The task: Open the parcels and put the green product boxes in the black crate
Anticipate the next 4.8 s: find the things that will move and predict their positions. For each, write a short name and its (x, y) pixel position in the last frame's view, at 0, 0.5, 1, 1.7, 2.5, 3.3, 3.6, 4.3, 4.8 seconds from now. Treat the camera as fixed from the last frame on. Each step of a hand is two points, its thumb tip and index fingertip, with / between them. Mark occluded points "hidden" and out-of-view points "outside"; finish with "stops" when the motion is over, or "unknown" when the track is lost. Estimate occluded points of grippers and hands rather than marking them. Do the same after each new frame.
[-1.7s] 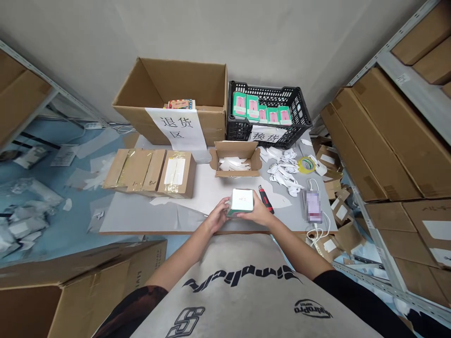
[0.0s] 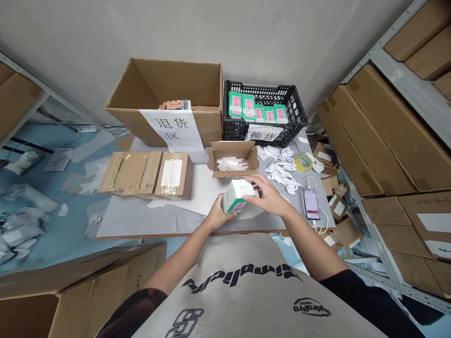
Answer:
green product box: (237, 196) (235, 202) (234, 205) (239, 196) (238, 205) (241, 210) (242, 211) (232, 203) (206, 185)
left hand: (237, 215)/(230, 196) (231, 212)/(226, 196) (230, 211)/(228, 198) (238, 209)/(232, 192) (242, 213)/(238, 195) (244, 216)/(242, 201) (244, 218)/(245, 204) (238, 212)/(229, 192) (209, 184)/(197, 175)
right hand: (246, 197)/(245, 181) (240, 203)/(244, 192) (245, 205)/(244, 196) (241, 210)/(247, 185) (248, 206)/(242, 202) (247, 205)/(244, 204) (251, 208)/(246, 205) (294, 206)/(285, 170) (281, 160)/(264, 164)

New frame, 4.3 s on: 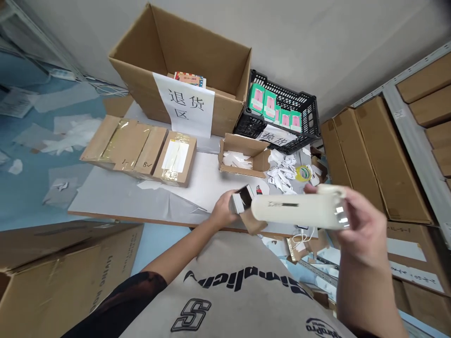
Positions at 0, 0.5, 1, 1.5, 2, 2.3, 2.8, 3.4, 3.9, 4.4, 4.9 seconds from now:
green product box: (241, 202) (219, 178) (217, 190) (212, 194) stops
cream thermos bottle: (300, 208) (284, 195) (265, 206) (245, 201) (242, 193) (244, 194) (250, 195) (243, 205) (242, 208) (250, 217) (260, 218)
left hand: (243, 212)/(237, 190) (222, 178)/(208, 165) (221, 199)/(220, 174) (221, 201)/(225, 180) (244, 195)/(243, 185) (244, 194)/(241, 185) (248, 197)/(247, 188) (241, 209)/(241, 202) (239, 218)/(237, 195) (252, 222)/(247, 200) (264, 224)/(257, 203)
right hand: (341, 229)/(330, 188) (305, 171)/(286, 171) (279, 185)/(274, 180) (253, 184)/(254, 178) (245, 180)/(253, 173) (253, 186)/(256, 181) (256, 195)/(256, 187) (247, 204)/(250, 194) (250, 213)/(247, 202) (258, 212)/(254, 206) (268, 212)/(260, 203)

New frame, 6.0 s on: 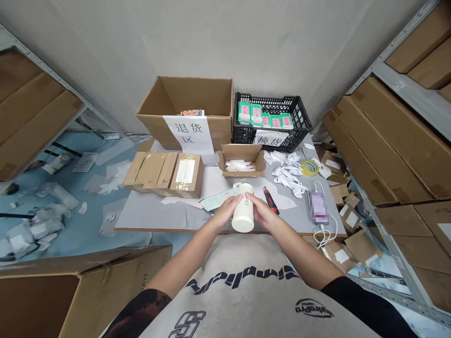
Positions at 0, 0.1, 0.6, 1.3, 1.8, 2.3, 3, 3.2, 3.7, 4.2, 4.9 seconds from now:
green product box: (216, 200) (216, 200) (225, 196) (242, 172) (263, 175) (253, 186) (241, 187) (241, 190) (238, 188) (237, 187) (242, 188)
cream thermos bottle: (244, 207) (244, 205) (265, 199) (286, 179) (286, 190) (274, 196) (297, 185) (354, 163) (284, 177) (285, 177) (293, 181)
left hand: (242, 195)/(247, 200) (244, 200)/(245, 194) (230, 206)/(229, 189) (240, 194)/(234, 177) (262, 206)/(257, 172) (257, 199)/(247, 173) (246, 201)/(235, 176) (243, 203)/(234, 180) (241, 196)/(237, 177) stops
right hand: (247, 195)/(241, 201) (247, 199)/(243, 198) (265, 198)/(273, 191) (294, 178)/(291, 166) (298, 186)/(279, 177) (283, 187)/(268, 182) (304, 196)/(295, 173) (354, 179)/(351, 143) (282, 191)/(294, 163) (280, 185)/(297, 166) (289, 195)/(324, 165)

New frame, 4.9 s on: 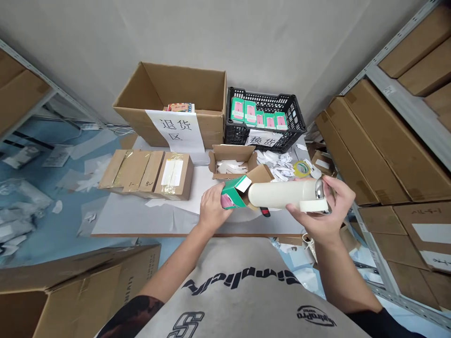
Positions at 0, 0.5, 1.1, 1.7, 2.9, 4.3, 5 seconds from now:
green product box: (233, 195) (235, 197) (240, 203) (248, 205) (243, 200) stops
cream thermos bottle: (289, 195) (292, 190) (271, 193) (272, 195) (264, 195) hidden hidden
left hand: (232, 203)/(226, 184) (233, 205)/(233, 186) (242, 211)/(237, 189) (250, 217)/(249, 189) (248, 213)/(245, 185) (239, 209)/(235, 187) (244, 208)/(239, 187)
right hand: (283, 210)/(323, 182) (299, 192)/(332, 172) (268, 205)/(286, 178) (274, 202)/(267, 191) (263, 205)/(254, 188) (260, 196)/(271, 180) (257, 207)/(255, 195)

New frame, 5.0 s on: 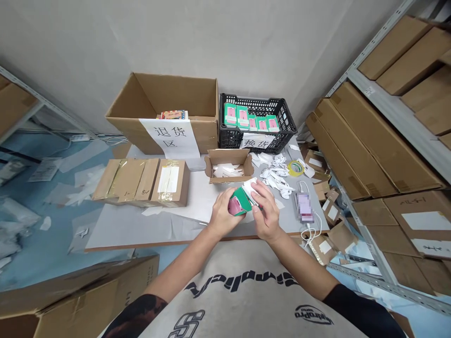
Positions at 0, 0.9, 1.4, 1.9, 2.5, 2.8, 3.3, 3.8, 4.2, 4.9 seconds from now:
green product box: (241, 201) (236, 196) (248, 192) (262, 197) (264, 202) (260, 207) (259, 209) (256, 208) (254, 209) (250, 208)
left hand: (242, 210)/(236, 189) (241, 202)/(246, 191) (250, 203)/(259, 192) (251, 206)/(249, 178) (251, 207)/(258, 192) (249, 206)/(255, 196) (254, 215)/(251, 188) (240, 207)/(247, 188) (238, 213)/(240, 193) (239, 212)/(239, 202)
right hand: (254, 207)/(251, 195) (246, 201)/(257, 173) (264, 191)/(263, 188) (277, 195)/(270, 192) (279, 198)/(272, 198) (278, 200)/(270, 197) (275, 200)/(269, 197) (274, 200)/(267, 199) (272, 201)/(265, 199) (269, 199)/(263, 196)

